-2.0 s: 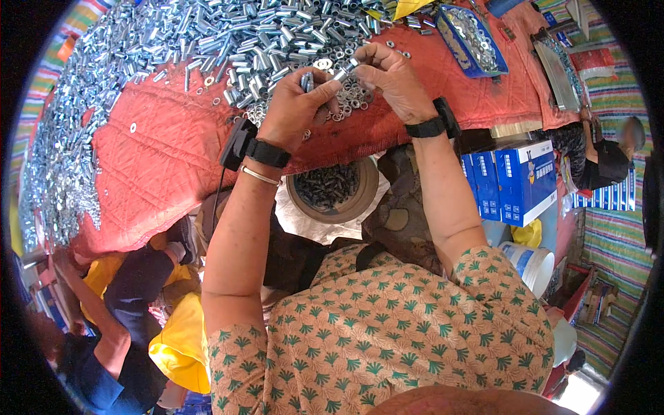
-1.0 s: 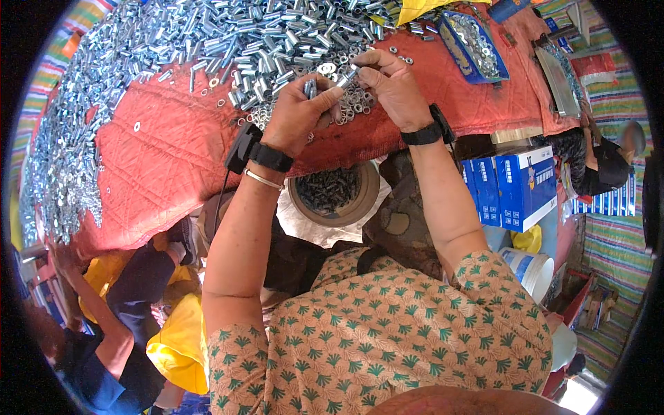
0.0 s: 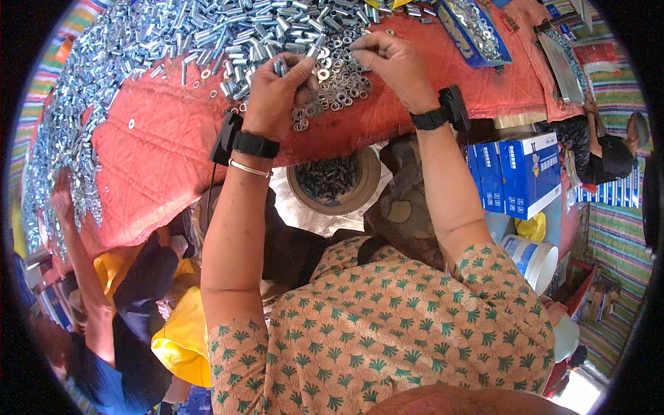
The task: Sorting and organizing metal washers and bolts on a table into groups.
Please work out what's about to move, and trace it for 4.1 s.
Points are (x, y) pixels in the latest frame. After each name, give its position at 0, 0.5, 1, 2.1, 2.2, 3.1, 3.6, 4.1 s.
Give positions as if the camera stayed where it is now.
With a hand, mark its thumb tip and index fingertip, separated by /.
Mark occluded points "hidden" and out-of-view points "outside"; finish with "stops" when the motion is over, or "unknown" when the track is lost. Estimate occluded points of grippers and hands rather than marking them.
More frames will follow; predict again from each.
silver sleeved bolt: (315, 49) (319, 51) (347, 69) (350, 72) (349, 72) (351, 71) (356, 95) hidden
small bunch of silver bolts: (280, 67) (284, 68) (308, 78) (314, 81) (312, 81) (314, 83) (314, 95) (301, 76)
left hand: (311, 61)/(312, 67) (314, 62)/(314, 68) (336, 78)/(335, 82) (344, 85)/(342, 89) (343, 84)/(341, 88) (345, 81)/(342, 83) (338, 98)/(336, 99) (323, 75)/(332, 77)
right hand: (360, 52)/(358, 45) (347, 94)/(342, 79) (364, 67)/(357, 51) (357, 63)/(352, 55) (357, 63)/(353, 55) (359, 62)/(357, 54) (380, 53)/(373, 45) (386, 47)/(389, 40)

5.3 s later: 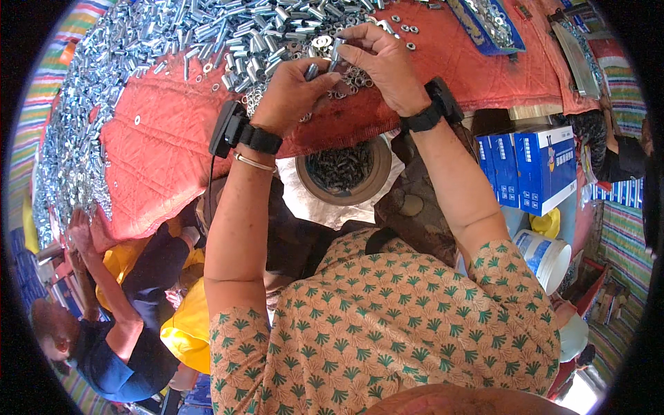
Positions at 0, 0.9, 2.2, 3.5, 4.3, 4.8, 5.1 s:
small bunch of silver bolts: (311, 72) (258, 46) (282, 123) (289, 125) hidden hidden hidden
silver sleeved bolt: (335, 56) (281, 28) (299, 102) hidden hidden hidden hidden
left hand: (338, 77)/(342, 73) (280, 31)/(288, 35) (297, 111)/(303, 112) (307, 112)/(302, 110) (334, 105)/(331, 105) (357, 104)/(355, 103) (360, 98)/(357, 96)
right hand: (345, 47)/(342, 37) (327, 102)/(323, 88) (312, 76)/(314, 74) (316, 75)/(309, 70) (339, 74)/(336, 71) (366, 82)/(360, 73) (372, 91)/(366, 77)

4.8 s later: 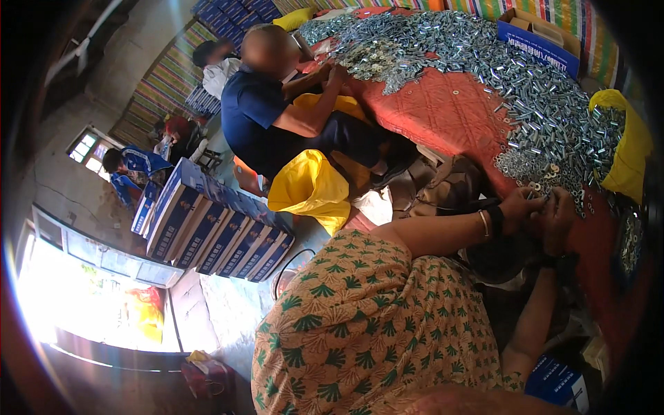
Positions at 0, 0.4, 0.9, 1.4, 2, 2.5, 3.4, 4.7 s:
small bunch of silver bolts: hidden hidden hidden hidden (520, 193) (524, 201) (529, 208) hidden
silver sleeved bolt: hidden hidden hidden hidden (534, 195) (540, 204) (542, 215) hidden
left hand: (543, 201)/(543, 201) (546, 200)/(546, 200) (541, 193)/(540, 192) (528, 208)/(532, 204) (528, 197)/(529, 198) (534, 206)/(534, 209) (538, 220)/(537, 217) (525, 180)/(525, 179)
right hand: (554, 197)/(556, 190) (552, 206)/(556, 197) (583, 219)/(588, 214) (583, 221)/(588, 210) (579, 211)/(581, 207) (555, 205)/(556, 196) (549, 211)/(551, 213) (549, 192)/(550, 173)

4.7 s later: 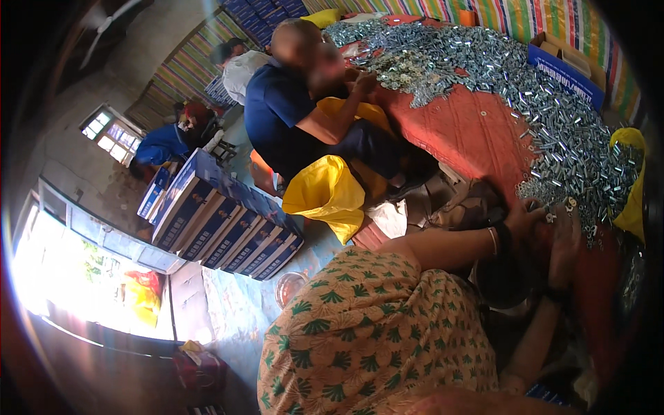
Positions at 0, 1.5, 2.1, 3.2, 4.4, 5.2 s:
small bunch of silver bolts: hidden (518, 223) (531, 211) (523, 197) (530, 211) (537, 213)
silver sleeved bolt: hidden (525, 215) (539, 211) (537, 198) (542, 214) (549, 217)
left hand: (545, 211)/(544, 209) (527, 219)/(532, 219) (538, 221)/(540, 223) (532, 201)/(533, 205) (540, 215)/(542, 215) (544, 220)/(545, 221)
right hand: (566, 226)/(569, 206) (564, 205)/(564, 194) (563, 208)/(561, 201) (546, 220)/(551, 211) (557, 224)/(561, 224) (558, 217)/(562, 214)

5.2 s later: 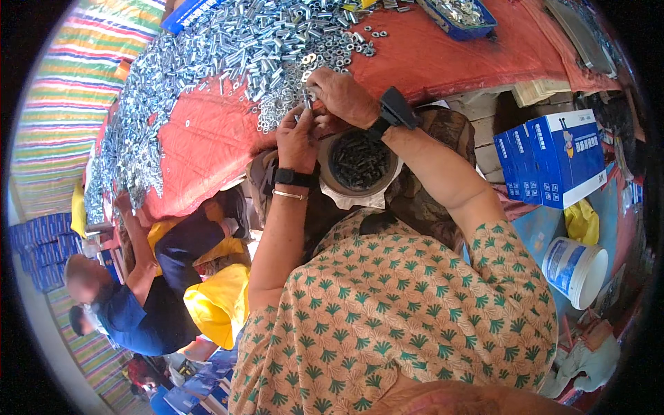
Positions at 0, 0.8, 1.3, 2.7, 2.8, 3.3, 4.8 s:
small bunch of silver bolts: (297, 117) (299, 119) (303, 117) hidden hidden (293, 133) hidden
silver sleeved bolt: (307, 103) (308, 104) (313, 96) (291, 101) (272, 109) (306, 115) hidden
left hand: (308, 111)/(311, 108) (308, 112)/(308, 108) (313, 109)/(316, 105) (290, 110)/(291, 106) (273, 114)/(274, 111) (305, 126)/(306, 119) (297, 115)/(305, 110)
right hand: (312, 92)/(312, 84) (338, 64)/(341, 59) (320, 83)/(320, 78) (307, 98)/(294, 84) (302, 103)/(291, 79) (328, 62)/(332, 51) (308, 50)/(306, 35)

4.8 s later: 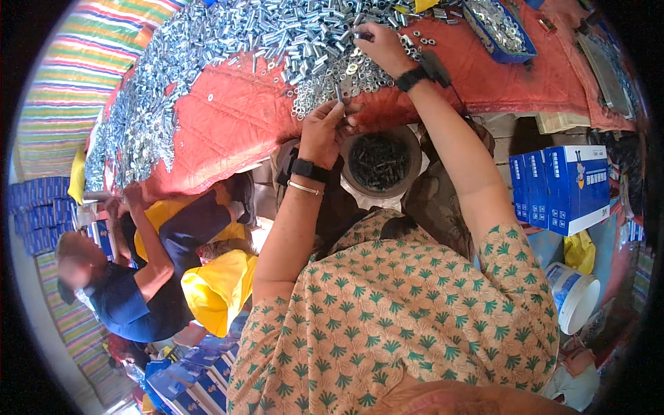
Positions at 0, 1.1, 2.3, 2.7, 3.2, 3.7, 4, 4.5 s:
silver sleeved bolt: (338, 95) (356, 119) (347, 112) (350, 108) (350, 104) (355, 102) (360, 101) (366, 103)
left hand: (340, 105)/(349, 101) (357, 126)/(362, 126) (350, 119)/(353, 118) (349, 115)/(353, 113) (349, 112)/(352, 107) (357, 114)/(357, 111) (361, 113)/(363, 110) (364, 113)/(368, 107)
right hand: (358, 41)/(358, 26) (355, 93)/(352, 84) (353, 93)/(354, 87) (351, 95)/(352, 90) (362, 109)/(353, 99) (390, 70)/(396, 66) (394, 68)/(396, 63) (370, 97)/(369, 90)

